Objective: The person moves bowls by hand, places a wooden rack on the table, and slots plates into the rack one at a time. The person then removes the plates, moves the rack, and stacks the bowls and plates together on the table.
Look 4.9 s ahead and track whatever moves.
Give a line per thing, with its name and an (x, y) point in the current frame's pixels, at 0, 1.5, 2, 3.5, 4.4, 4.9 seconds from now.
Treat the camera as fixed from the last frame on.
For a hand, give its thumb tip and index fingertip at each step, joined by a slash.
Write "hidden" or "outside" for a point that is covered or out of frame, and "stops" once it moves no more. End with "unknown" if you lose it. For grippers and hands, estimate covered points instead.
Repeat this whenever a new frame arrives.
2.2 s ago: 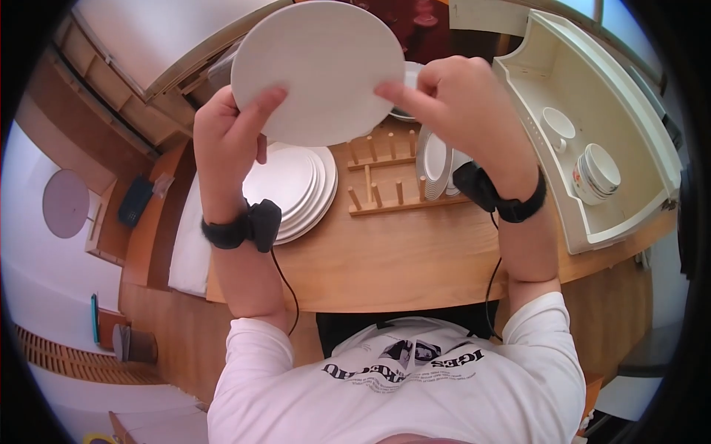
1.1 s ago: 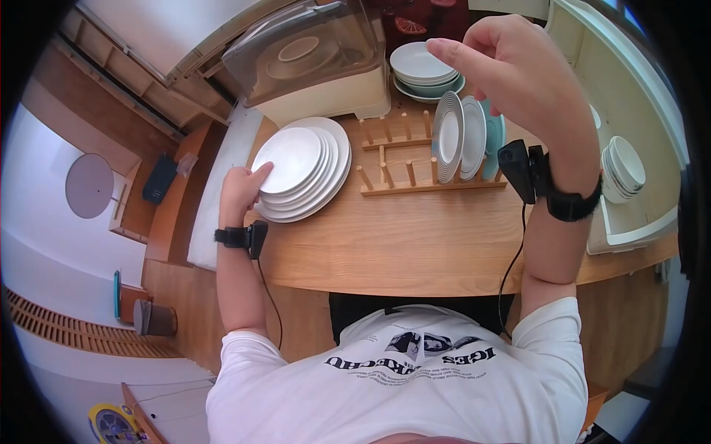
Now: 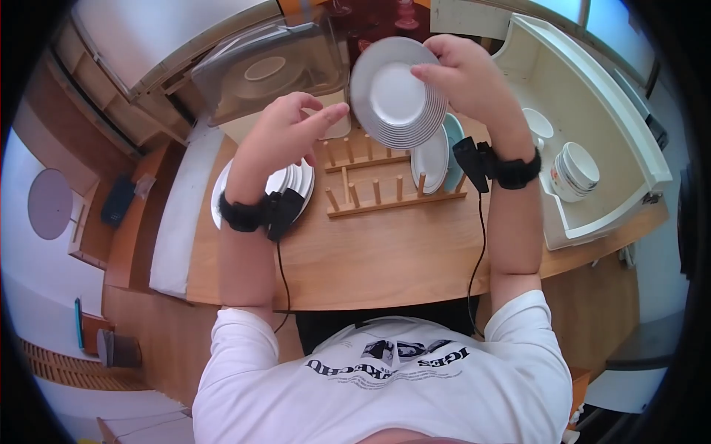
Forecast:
plate with grey striped rim: (398, 93) (330, 116) (334, 104) (245, 182) (265, 175) (265, 175)
left hand: (345, 106)/(322, 121) (302, 107)/(300, 120) (290, 108)/(291, 93) (220, 181)/(225, 195) (278, 134)/(258, 171) (293, 88)/(272, 125)
right hand: (415, 68)/(420, 57) (368, 95)/(386, 104) (390, 117)/(390, 102) (418, 123)/(440, 108) (423, 105)/(448, 100) (424, 130)/(441, 122)

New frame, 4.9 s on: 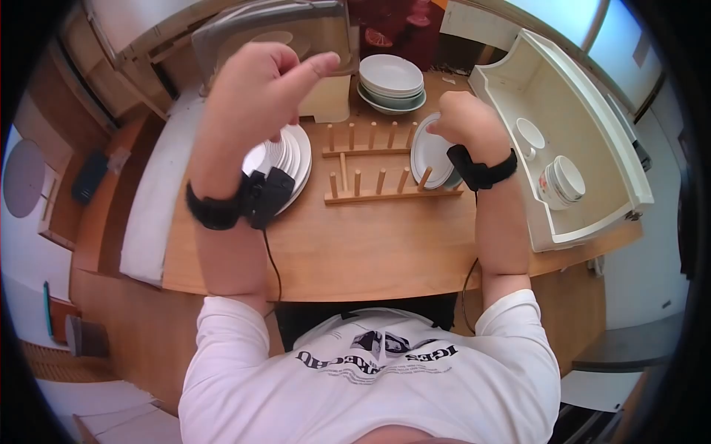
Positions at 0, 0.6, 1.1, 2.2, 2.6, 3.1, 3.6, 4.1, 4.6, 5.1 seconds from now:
white plate with thin rim line: (432, 151) (434, 128) (404, 83) (407, 78) (407, 48) (271, 130) (242, 156) (248, 155) (276, 143) (276, 143)
light blue saucer: (454, 178) (454, 178) (454, 178) (454, 178) (454, 178) (454, 178) (454, 178) (454, 178) (454, 178) (442, 149)
left hand: (336, 60)/(299, 97) (329, 56)/(298, 88) (375, 75)/(362, 93) (340, 51)/(362, 31) (347, 48)/(340, 51) (239, 125)/(242, 137) (218, 158)/(214, 178) (230, 157)/(211, 188) (393, 90)/(349, 110) (368, 88)/(335, 101)
right hand: (435, 127)/(452, 121) (449, 107)/(458, 105) (443, 61)/(439, 73) (452, 87)/(444, 72) (441, 89)/(452, 88) (479, 105)/(486, 107) (487, 118)/(491, 107) (487, 122)/(492, 104) (470, 110)/(491, 116) (455, 126)/(462, 118)

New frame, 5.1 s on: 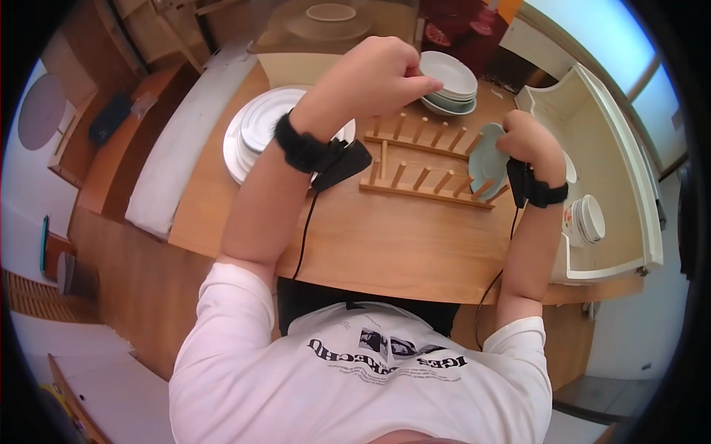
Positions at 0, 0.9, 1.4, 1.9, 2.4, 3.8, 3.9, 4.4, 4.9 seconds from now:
light blue saucer: (489, 161) (459, 105) (446, 90) (443, 85) (452, 68) (279, 118) stops
left hand: (442, 83)/(403, 87) (438, 75)/(424, 91) (422, 56)/(411, 72) (418, 52)/(407, 70) (404, 64)/(400, 54) (252, 112)/(243, 138) (253, 113)/(245, 140) (258, 113)/(239, 143) (407, 174)/(391, 159)
right hand: (504, 142)/(511, 135) (495, 90)/(486, 92) (486, 92)/(482, 110) (476, 108)/(483, 132) (494, 91)/(496, 90) (533, 103)/(539, 112) (533, 103)/(538, 112) (531, 104)/(536, 113) (521, 132)/(528, 130)

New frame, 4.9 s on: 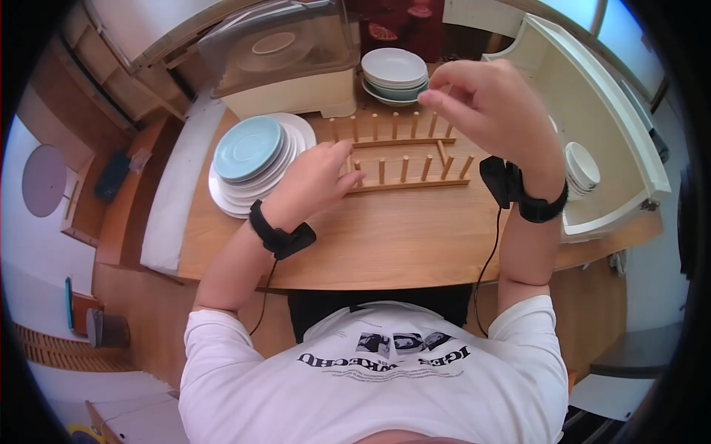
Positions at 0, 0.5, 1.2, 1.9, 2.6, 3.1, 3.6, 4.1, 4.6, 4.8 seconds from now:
wooden plate rack: (400, 153) (393, 153) (391, 149) (381, 150) (428, 137) (460, 117) (434, 100) stops
left hand: (360, 171)/(344, 161) (354, 166)/(345, 157) (345, 163)/(349, 170) (344, 164)/(348, 174) (356, 178)/(359, 179) (358, 180)/(360, 184) (354, 179)/(357, 183) stops
right hand: (430, 95)/(444, 90) (453, 165)/(458, 165) (452, 153)/(453, 155) (452, 160)/(455, 159) (466, 147)/(474, 149) (501, 146)/(506, 152) (416, 76)/(423, 85) (415, 80)/(414, 82) (421, 80)/(419, 83) (423, 78)/(421, 81)

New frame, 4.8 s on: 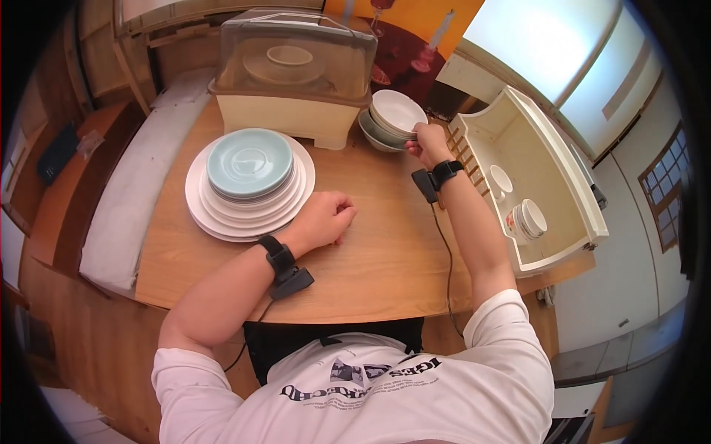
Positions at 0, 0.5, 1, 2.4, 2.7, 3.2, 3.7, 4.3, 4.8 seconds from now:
shallow white bowl: (399, 111) (411, 138) (375, 192) (412, 171) (403, 179) (377, 178) stops
shallow white bowl: hidden hidden (370, 230) (374, 219) (373, 223) (376, 223) (398, 199) (407, 174) (405, 173)
pale green bowl: (391, 132) (399, 164) (372, 233) (376, 260) (375, 265) (379, 265) (374, 236) (380, 227) (381, 226)
pale green bowl: (389, 138) (395, 170) (370, 237) hidden hidden hidden hidden hidden hidden
left hand: (354, 211)/(351, 217) (353, 183)/(345, 175) (349, 184)/(351, 178) (346, 199)/(353, 193) (343, 201)/(352, 196) (346, 192)/(354, 195) (344, 188)/(357, 191) (344, 199)/(353, 196) (345, 196)/(356, 194)
right hand: (415, 128)/(412, 131) (433, 159)/(428, 167) (404, 203)/(399, 214) (435, 186)/(435, 200) (423, 191)/(425, 207) (405, 214)/(426, 228) (430, 193)/(437, 211) (430, 184)/(433, 202) (420, 188)/(438, 213)

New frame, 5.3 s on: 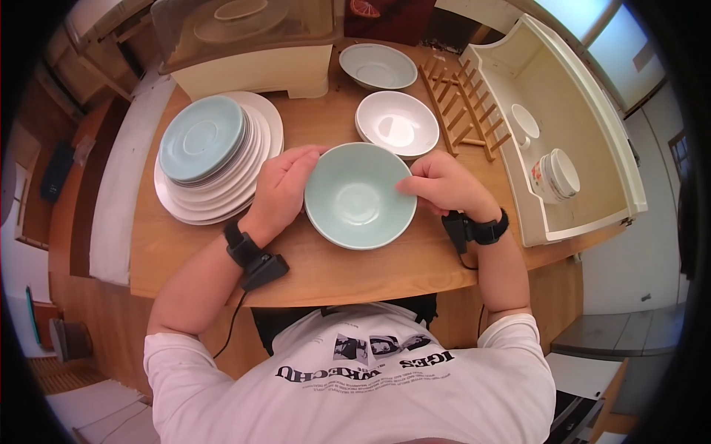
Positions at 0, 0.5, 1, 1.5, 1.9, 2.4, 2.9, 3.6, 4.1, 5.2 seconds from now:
pale green bowl: (360, 195) (368, 187) (401, 61) (381, 57) (373, 60) (356, 66) stops
pale green bowl: hidden (351, 231) (360, 200) (358, 200) (360, 199) (360, 198) (384, 149) (389, 41) (376, 57) (379, 57)
left hand: (312, 154)/(334, 154) (308, 155)/(332, 159) (319, 170)/(331, 178) (315, 170)/(328, 173) (316, 168)/(332, 166) (316, 171)/(330, 178) (302, 148)/(323, 176) (308, 149)/(325, 180) (312, 150)/(327, 181) (317, 154)/(327, 180)
right hand: (399, 186)/(418, 202) (414, 166)/(426, 184) (437, 79)/(441, 92) (409, 65)/(412, 72) (400, 70)/(407, 82) (389, 168)/(421, 187) (428, 142)/(440, 164) (407, 59)/(402, 67) (400, 61)/(398, 73) (429, 128)/(430, 144)

